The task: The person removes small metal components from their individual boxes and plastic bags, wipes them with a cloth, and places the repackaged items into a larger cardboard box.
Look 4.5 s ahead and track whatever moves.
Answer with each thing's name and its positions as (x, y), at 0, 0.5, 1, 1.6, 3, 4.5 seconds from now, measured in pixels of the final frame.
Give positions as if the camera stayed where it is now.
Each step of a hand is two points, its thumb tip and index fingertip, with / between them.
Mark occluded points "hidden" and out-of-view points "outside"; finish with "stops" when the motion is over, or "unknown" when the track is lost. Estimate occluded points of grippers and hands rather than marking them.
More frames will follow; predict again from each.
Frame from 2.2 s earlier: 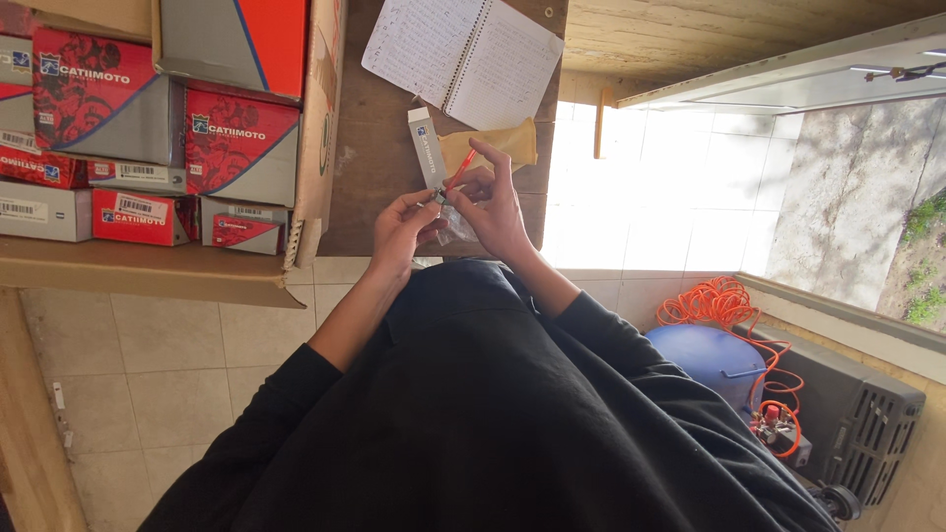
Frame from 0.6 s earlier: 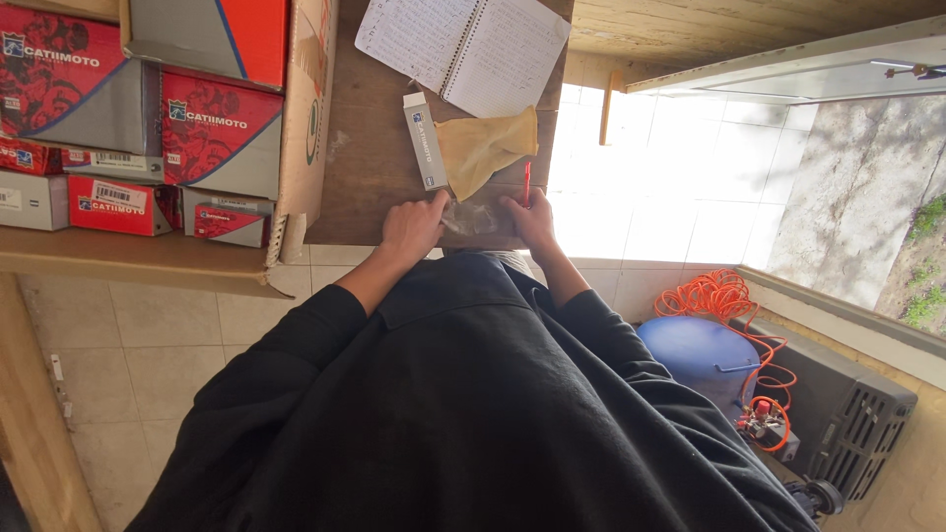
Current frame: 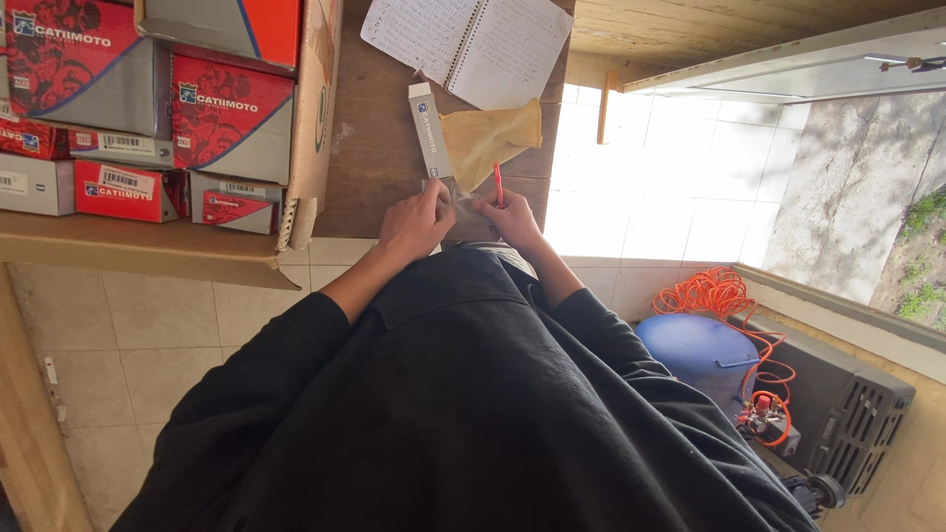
metal valve with red stem sleeve: (500, 192) (512, 187) (487, 212) (484, 221) (466, 217) (460, 217)
small clear plastic bag: (464, 207) (460, 187) (441, 188) (460, 217) stops
left hand: (450, 214)/(443, 201) (452, 191)/(448, 203) (456, 196)/(444, 208) (464, 216)/(454, 230) (460, 210)/(452, 215) (448, 199)/(454, 198)
right hand: (470, 204)/(478, 208) (475, 190)/(481, 198) (509, 238)/(499, 221) (487, 241)/(486, 213) (453, 223)/(469, 207) (471, 233)/(484, 231)

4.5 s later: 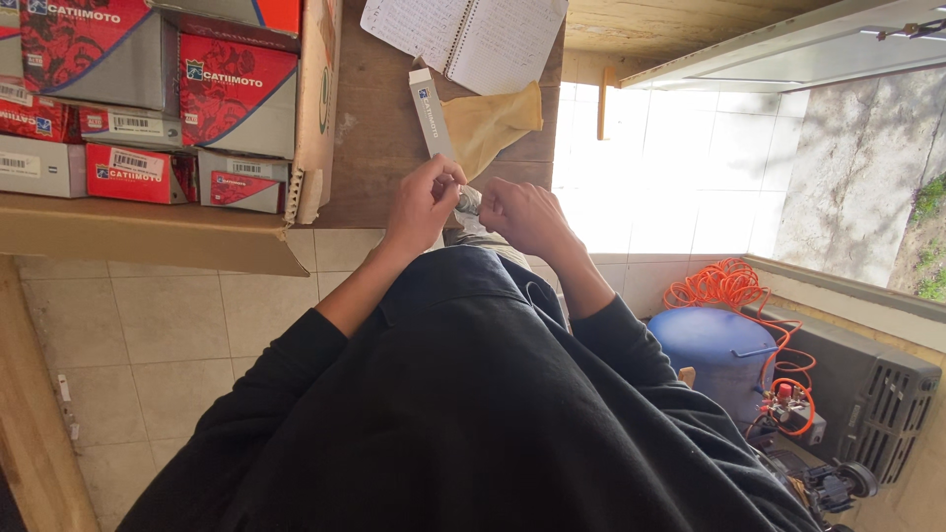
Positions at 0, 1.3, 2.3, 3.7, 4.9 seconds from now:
metal valve with red stem sleeve: (467, 201) (459, 184) (460, 195) (481, 178) (471, 161)
small clear plastic bag: (464, 202) (458, 184) (457, 189) (484, 170) (471, 159)
left hand: (455, 184)/(460, 182) (450, 166)/(455, 149) (462, 177)/(462, 161) (469, 156)/(462, 140) (474, 149)/(484, 150)
right hand: (479, 216)/(492, 215) (472, 196)/(488, 197) (477, 201)/(497, 207) (476, 176)/(477, 198) (492, 157)/(499, 125)

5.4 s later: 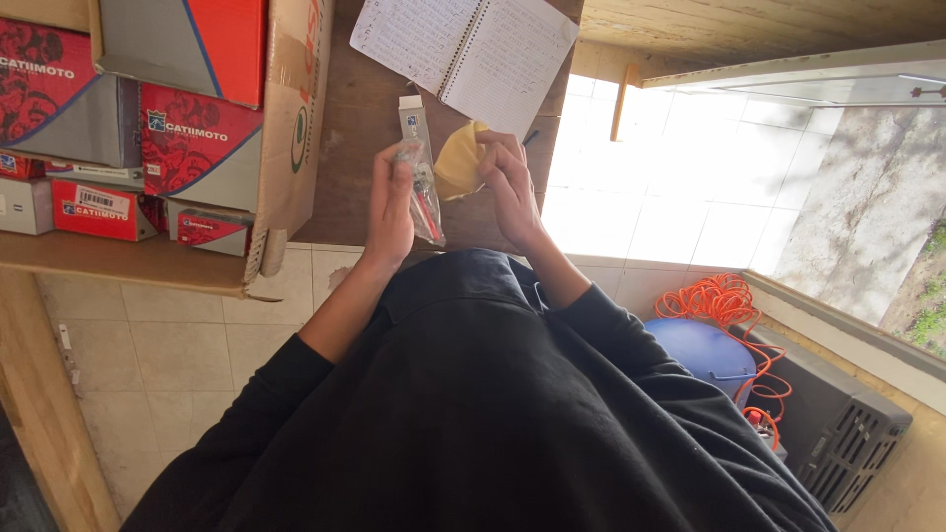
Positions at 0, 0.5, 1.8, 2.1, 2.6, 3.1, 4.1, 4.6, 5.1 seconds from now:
small grey and red Catimoto box: (415, 134) (415, 134) (418, 149) (428, 177) (424, 189) (415, 193) (408, 194) (403, 196) (404, 204)
metal valve with red stem sleeve: (423, 204) hidden (471, 199) (462, 188) (451, 188) (454, 166) (428, 191) hidden hidden
small clear plastic bag: (421, 198) (419, 172) (472, 196) (462, 185) (450, 185) (454, 166) (428, 191) hidden hidden
yellow cloth: (460, 160) (441, 208) (485, 208) stops
left hand: (398, 165)/(410, 144) (431, 183)/(427, 155) (421, 130)/(404, 104) (436, 183)/(428, 167) (435, 199)/(420, 195) (419, 204)/(411, 202) (419, 208)/(410, 179) (414, 209)/(406, 176) (415, 219)/(404, 182)
right hand: (482, 164)/(486, 180) (440, 161)/(426, 184) (465, 180)/(478, 159) (468, 162)/(472, 131) (456, 157)/(459, 125) (463, 152)/(484, 127) (411, 204)/(429, 185) (403, 190)/(422, 187) (418, 202)/(433, 142)

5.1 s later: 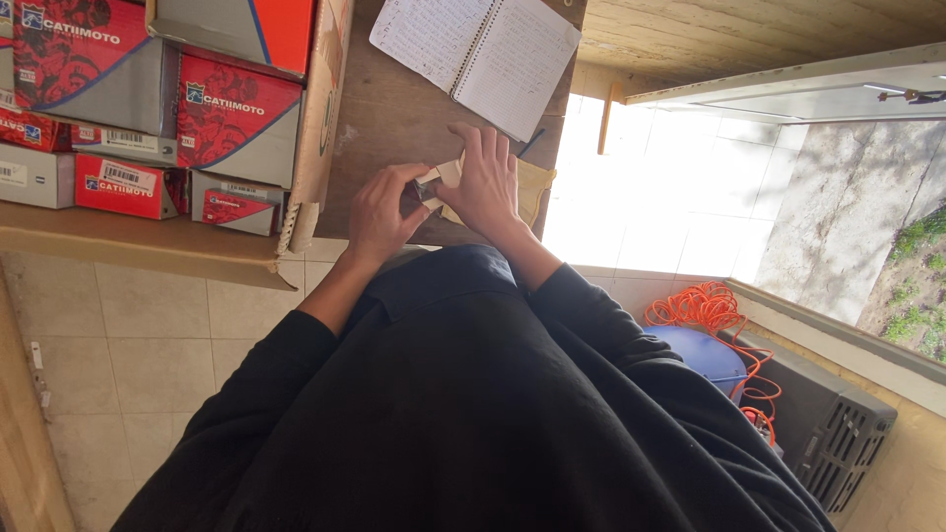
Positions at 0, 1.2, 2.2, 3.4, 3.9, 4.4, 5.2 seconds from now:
small grey and red Catimoto box: (424, 191) (428, 184) (398, 197) (352, 319) (259, 336) (32, 347) outside
yellow cloth: (511, 192) (511, 192) (437, 184) (460, 201) (435, 160) stops
left hand: (433, 207)/(425, 169) (439, 207)/(429, 167) (390, 197)/(365, 167) (295, 339)/(272, 293) (192, 335)/(187, 312) outside outside
right hand: (436, 191)/(453, 132) (428, 190)/(439, 177) (439, 201)/(453, 205) (428, 197)/(453, 174) (268, 302)/(265, 266) (67, 383)/(89, 312) (64, 184)/(100, 163)

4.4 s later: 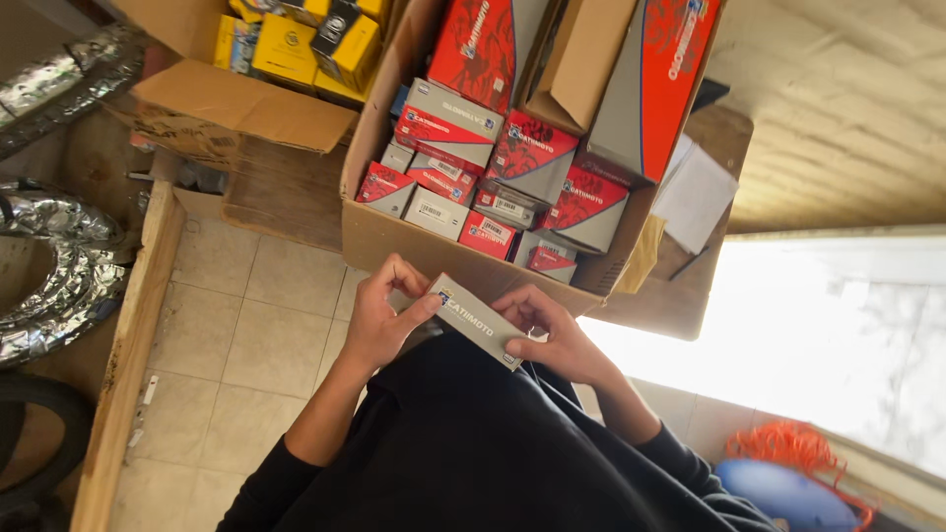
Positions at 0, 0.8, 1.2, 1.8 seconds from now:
small grey and red Catimoto box: (476, 322) (459, 209) (427, 158) (425, 153)
left hand: (441, 299)/(418, 294) (417, 208)/(427, 159) (391, 168)/(382, 133) (377, 164)/(384, 128)
right hand: (500, 351)/(496, 308) (511, 222)/(522, 214) (459, 219)/(467, 212) (450, 194)/(466, 215)

